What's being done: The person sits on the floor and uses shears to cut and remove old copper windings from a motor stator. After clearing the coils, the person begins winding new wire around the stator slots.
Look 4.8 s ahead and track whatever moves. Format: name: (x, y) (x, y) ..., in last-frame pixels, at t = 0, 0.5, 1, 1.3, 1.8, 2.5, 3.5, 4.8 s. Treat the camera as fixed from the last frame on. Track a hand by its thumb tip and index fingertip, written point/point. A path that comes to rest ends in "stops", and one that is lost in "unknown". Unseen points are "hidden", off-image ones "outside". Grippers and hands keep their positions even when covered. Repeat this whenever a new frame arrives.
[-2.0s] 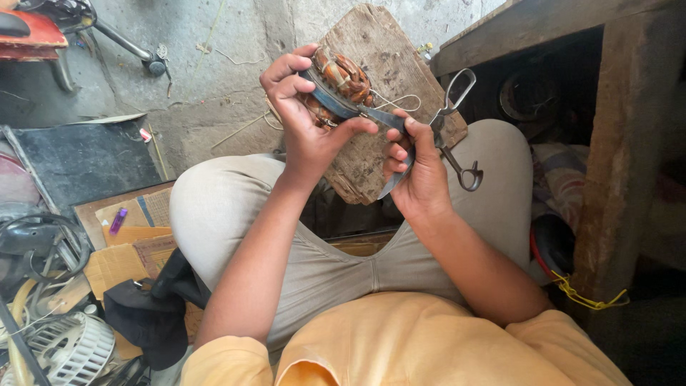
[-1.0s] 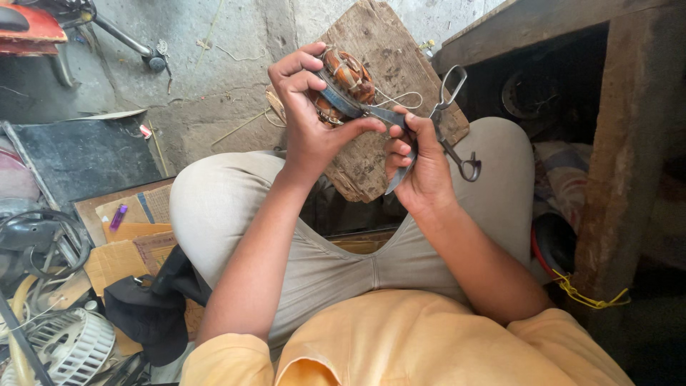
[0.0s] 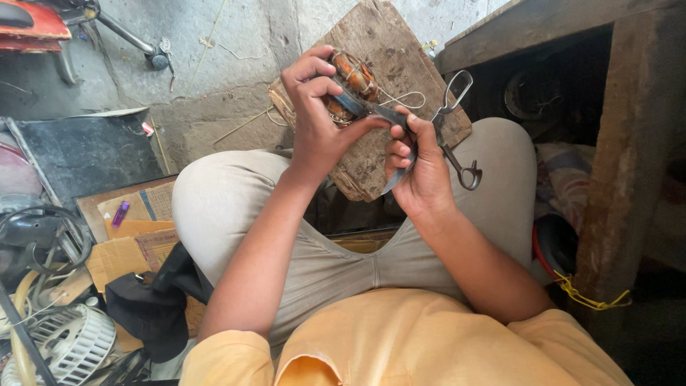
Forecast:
small cylindrical stator with copper windings: (347, 88) (348, 87) (349, 90) (348, 90) (338, 94) (341, 107) (251, 116) (152, 233)
large metal shears: (435, 131) (434, 131) (431, 130) (433, 128) (470, 104) (468, 67) (456, 90) (437, 72)
left hand: (391, 121)/(335, 85) (378, 112)/(341, 98) (374, 110)/(344, 100) (363, 107)/(350, 95) (372, 106)/(330, 73) (375, 117)/(339, 73) (212, 89)/(277, 40) (154, 211)/(156, 200)
right hand: (415, 118)/(402, 111) (413, 119)/(400, 112) (411, 116)/(401, 110) (413, 112)/(404, 106) (450, 89)/(441, 77) (447, 61)/(450, 46) (419, 93)/(406, 91) (398, 97)/(409, 105)

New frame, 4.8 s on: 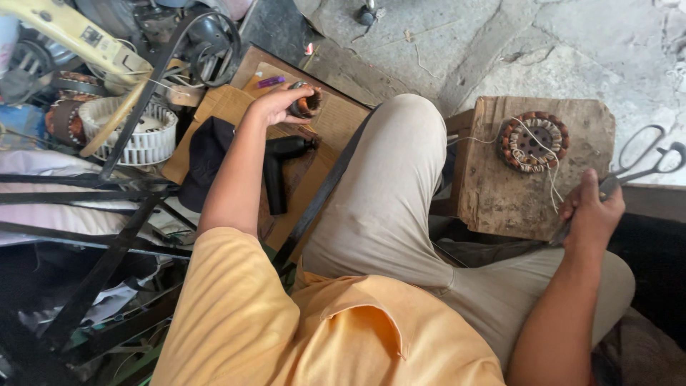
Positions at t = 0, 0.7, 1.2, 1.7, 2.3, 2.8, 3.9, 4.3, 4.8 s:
large metal shears: (620, 180) (590, 164) (585, 169) (589, 158) (575, 118) (303, 18) (276, 115) stops
white string: (553, 166) (553, 166) (553, 166) (553, 166) (553, 166) (533, 144) (542, 163) (544, 161) (580, 162)
left hand: (312, 91)/(311, 87) (295, 92)/(289, 88) (339, 45)/(338, 58) (595, 139)/(568, 110) (601, 90)/(581, 110) outside (249, 89)/(227, 84) (520, 117)/(528, 102) (547, 150)/(558, 148)
right hand: (588, 171)/(588, 184) (554, 172)/(560, 185) (563, 173)/(558, 186) (561, 173)/(562, 171) (546, 176)/(540, 155) (559, 168)/(547, 158) (568, 171)/(570, 166) (557, 175)/(568, 175) (627, 175)/(612, 176)

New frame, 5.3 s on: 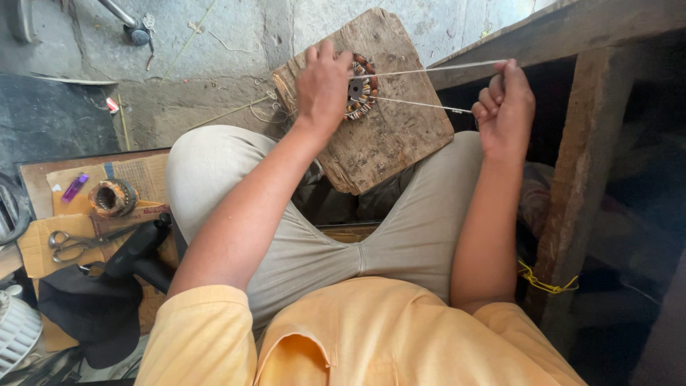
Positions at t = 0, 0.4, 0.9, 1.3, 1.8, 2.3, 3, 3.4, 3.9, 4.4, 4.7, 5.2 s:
white string: (439, 69) (445, 80) (475, 86) (405, 62) (406, 62) (389, 102) (416, 60) (420, 89) (410, 76) (433, 67) (442, 79) (435, 88)
left hand: (347, 66)/(347, 58) (343, 49)/(325, 55) (358, 3)/outside (363, 58)/(385, 39) (353, 78)/(376, 73) (363, 87)/(375, 75) (375, 82)/(380, 80) (374, 63)/(367, 61) (372, 76)/(364, 78) (359, 61)/(354, 65) (354, 60)/(345, 62) (378, 83)/(368, 79)
right hand: (517, 68)/(503, 76) (516, 93)/(510, 98) (520, 95)/(534, 99) (374, 100)/(380, 86) (372, 98)/(379, 98) (392, 102)/(396, 102) (388, 96)/(399, 61) (439, 73)/(439, 76) (422, 78)/(429, 68) (501, 70)/(490, 73) (544, 86)/(558, 96) (381, 89)/(384, 69)

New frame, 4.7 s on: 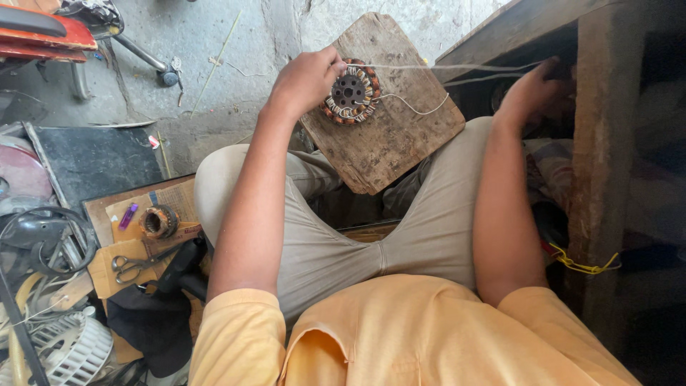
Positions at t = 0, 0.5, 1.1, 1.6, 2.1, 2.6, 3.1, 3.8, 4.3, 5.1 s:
white string: (439, 68) (426, 78) (389, 93) (386, 94) (434, 91) (380, 93) (380, 95) stops
left hand: (346, 64)/(339, 67) (372, 82)/(364, 80) (363, 75)/(360, 74) (361, 77)/(357, 75) (369, 80)/(366, 79) (376, 86)/(374, 83) (370, 80)/(371, 79) (370, 101)/(367, 97) (372, 96)/(368, 89) (376, 88)/(374, 82)
right hand: (555, 56)/(573, 64) (374, 87)/(374, 68) (392, 79)/(399, 72) (390, 82)/(395, 66) (378, 91)/(383, 63) (384, 80)/(386, 73) (384, 85)/(387, 78) (397, 90)/(401, 88) (395, 92)/(399, 93) (395, 87)/(398, 86)

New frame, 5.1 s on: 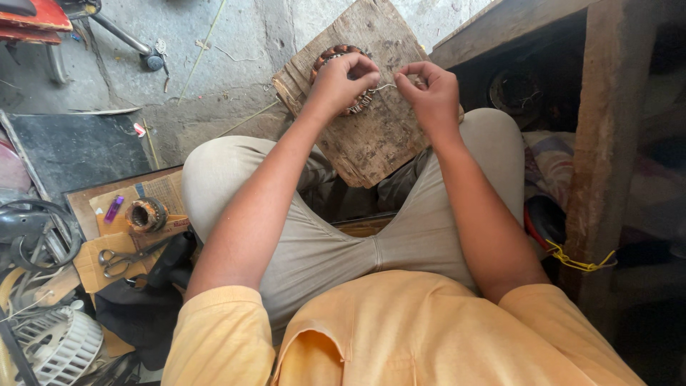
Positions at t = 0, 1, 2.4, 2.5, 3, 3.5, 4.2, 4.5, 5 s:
white string: (386, 87) (379, 85) (384, 92) (390, 95) (390, 95) (374, 93) (384, 92) (369, 88) (277, 84)
left hand: (377, 78)/(375, 71) (365, 86)/(363, 82) unknown
right hand: (397, 77)/(400, 76) (393, 83)/(397, 80) (463, 56)/(430, 56) (467, 54)/(425, 50) (481, 44)/(431, 56) (498, 39)/(456, 55) (526, 27)/(445, 36) (448, 57)/(427, 54) (391, 85)/(392, 80)

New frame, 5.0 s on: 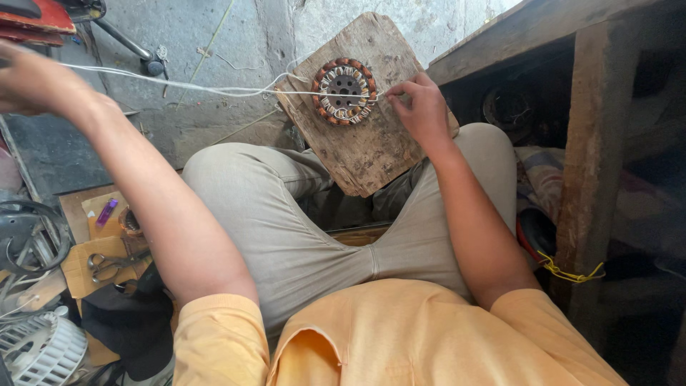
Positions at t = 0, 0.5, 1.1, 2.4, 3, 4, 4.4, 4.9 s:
white string: (279, 92) (371, 96) (353, 102) (374, 101) (427, 90) (424, 86) (396, 86) (398, 87)
left hand: (24, 35)/outside (353, 88)/(347, 80) (316, 101)/(322, 97) (354, 66)/(339, 66) (317, 19)/(308, 33) (380, 61)/(398, 44) (380, 74)/(388, 69) (366, 76)/(360, 75)
right hand: (388, 97)/(389, 93) (376, 100)/(380, 98) (374, 105)/(379, 100) (408, 88)/(396, 88) (518, 55)/(520, 48) (495, 72)/(535, 70) (416, 71)/(415, 87) (430, 65)/(447, 44)

